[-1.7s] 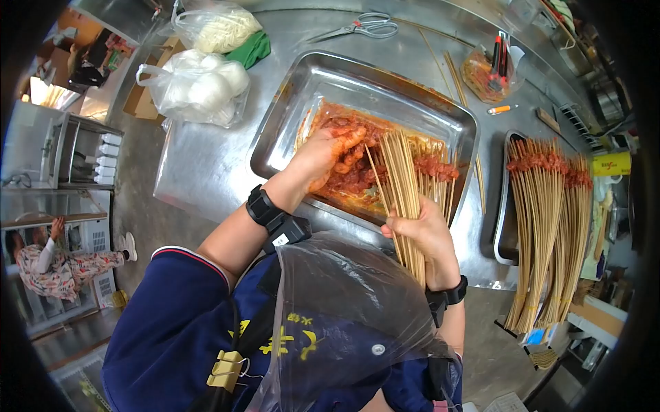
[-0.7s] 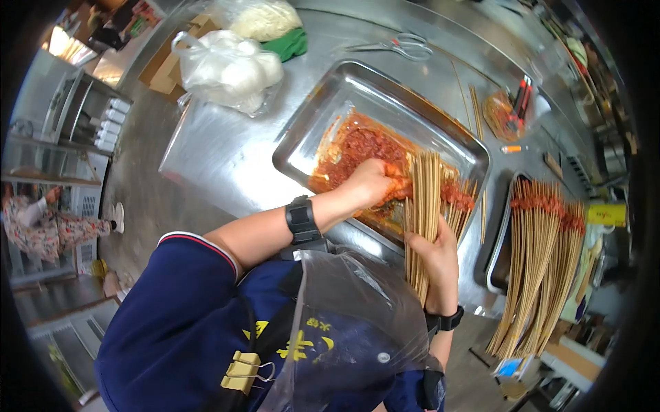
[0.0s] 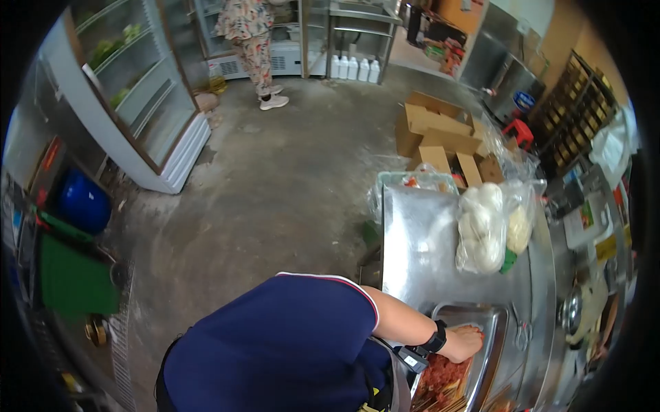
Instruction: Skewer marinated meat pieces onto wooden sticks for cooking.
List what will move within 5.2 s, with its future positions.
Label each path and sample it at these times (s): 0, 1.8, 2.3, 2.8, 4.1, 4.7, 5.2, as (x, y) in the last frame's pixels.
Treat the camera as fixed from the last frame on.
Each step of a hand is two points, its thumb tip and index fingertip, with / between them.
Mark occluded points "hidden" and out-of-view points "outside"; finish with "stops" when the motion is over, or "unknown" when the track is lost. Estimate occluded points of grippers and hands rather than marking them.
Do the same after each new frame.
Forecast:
bundle of bamboo skewers: (445, 404) hidden hidden (455, 404) outside stops
marinated meat piece: hidden hidden hidden hidden (475, 366) (459, 384) (446, 390)

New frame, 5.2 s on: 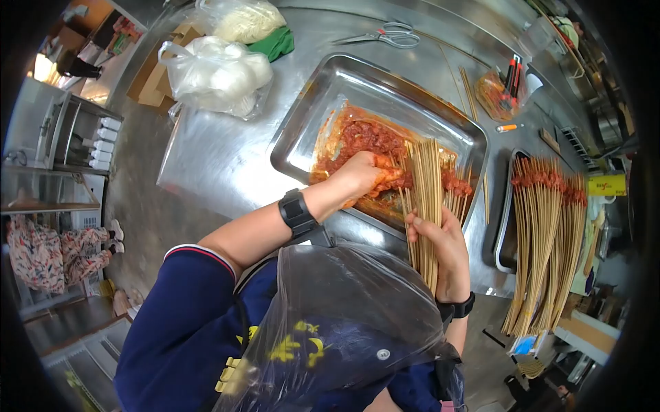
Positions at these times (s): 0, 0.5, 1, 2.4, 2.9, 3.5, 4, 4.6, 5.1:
marinated meat piece: hidden hidden (356, 133) (395, 145) (399, 145) (399, 144) (403, 148) (406, 175) (405, 175)
left hand: (398, 174)/(398, 180) (331, 129)/(337, 122) (347, 146)/(352, 141) (386, 141)/(393, 150) (390, 138)/(401, 147) (390, 137)/(401, 145) (404, 146)/(406, 154) (405, 172)/(403, 181) (398, 171)/(398, 174)

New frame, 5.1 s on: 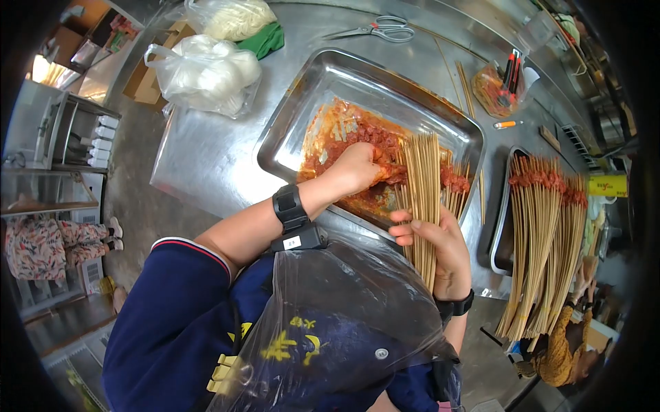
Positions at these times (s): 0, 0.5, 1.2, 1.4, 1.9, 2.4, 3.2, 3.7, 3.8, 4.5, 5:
marinated meat piece: hidden hidden (371, 135) (371, 137) (387, 154) (393, 176) hidden hidden hidden hidden hidden
marinated meat piece: hidden hidden hidden hidden hidden hidden hidden (367, 138) (370, 137) (382, 157) (396, 175)
left hand: (387, 169)/(387, 172) (350, 149)/(342, 143) (371, 128)/(378, 137) (374, 138)/(382, 142) (384, 154)/(388, 158) (394, 170)/(393, 175) (335, 164)/(336, 159) (370, 135)/(378, 146) (372, 131)/(380, 144) (381, 151)/(386, 158) (394, 169)/(394, 175)
right hand: (417, 223)/(410, 202) (412, 218)/(407, 201) (401, 222)/(405, 209) (401, 222)/(405, 210) (402, 222)/(405, 209) (409, 221)/(407, 206) (414, 217)/(407, 205) (404, 222)/(404, 209) (403, 223)/(404, 211) (403, 220)/(404, 209) (410, 220)/(412, 204)

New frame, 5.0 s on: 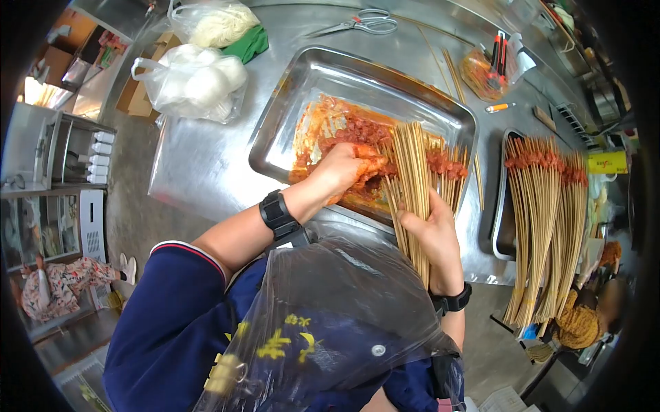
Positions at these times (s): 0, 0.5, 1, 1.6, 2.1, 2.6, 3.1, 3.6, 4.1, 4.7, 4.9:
marinated meat piece: hidden (324, 125) (339, 135) (368, 133) (375, 146) (387, 168) hidden hidden hidden hidden hidden
marinated meat piece: hidden hidden hidden hidden hidden hidden hidden (352, 134) (358, 128) (371, 146) (382, 163)
left hand: (384, 160)/(385, 167) (328, 135)/(330, 129) (339, 144)/(341, 140) (356, 123)/(366, 122) (369, 141)/(377, 140) (387, 160)/(388, 165) (336, 141)/(340, 134) (356, 133)/(358, 142) (360, 121)/(370, 132) (366, 145)/(377, 148) (377, 159)/(386, 163)

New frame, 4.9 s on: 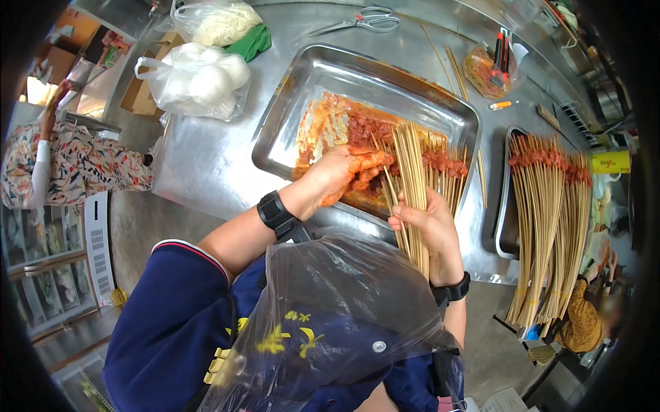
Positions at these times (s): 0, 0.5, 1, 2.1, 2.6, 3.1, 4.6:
marinated meat piece: hidden hidden hidden (358, 135) (361, 126) (369, 128) (376, 139)
left hand: (379, 155)/(388, 160) (376, 147)/(377, 150) (341, 160)/(341, 154) (362, 141)/(369, 137) (357, 123)/(365, 126) (367, 127)/(375, 126) (374, 134)/(381, 146)
right hand: (397, 208)/(401, 197) (404, 204)/(399, 195) (415, 204)/(406, 192) (401, 208)/(397, 196) stops

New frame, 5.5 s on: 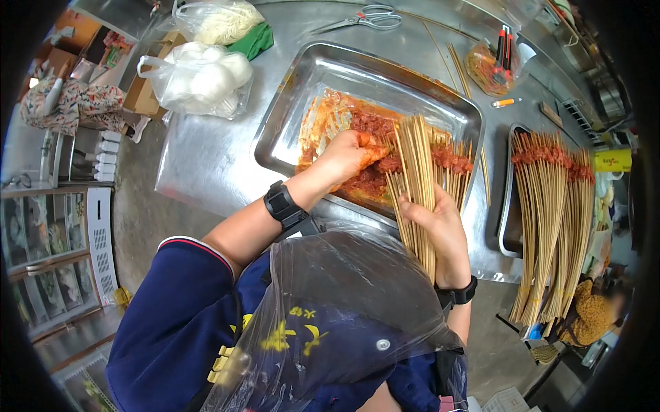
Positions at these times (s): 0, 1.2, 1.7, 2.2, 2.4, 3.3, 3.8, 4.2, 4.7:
marinated meat piece: hidden (354, 125) (371, 128) (384, 156) (386, 161) hidden hidden hidden hidden
marinated meat piece: hidden hidden hidden hidden hidden (355, 133) (363, 124) (371, 127) (381, 150)
left hand: (383, 150)/(383, 155) (354, 116)/(363, 129) (368, 126)/(379, 128) (382, 152)/(388, 158) (380, 155)/(380, 159) (359, 131)/(363, 137) (360, 114)/(374, 126) (368, 122)/(378, 134) (376, 146)/(381, 154)
right hand: (409, 206)/(406, 188) (399, 207)/(401, 194) (399, 207)/(402, 193) (403, 205)/(406, 192) (406, 205)/(405, 191) (407, 201)/(404, 188) (396, 209)/(400, 196) stops

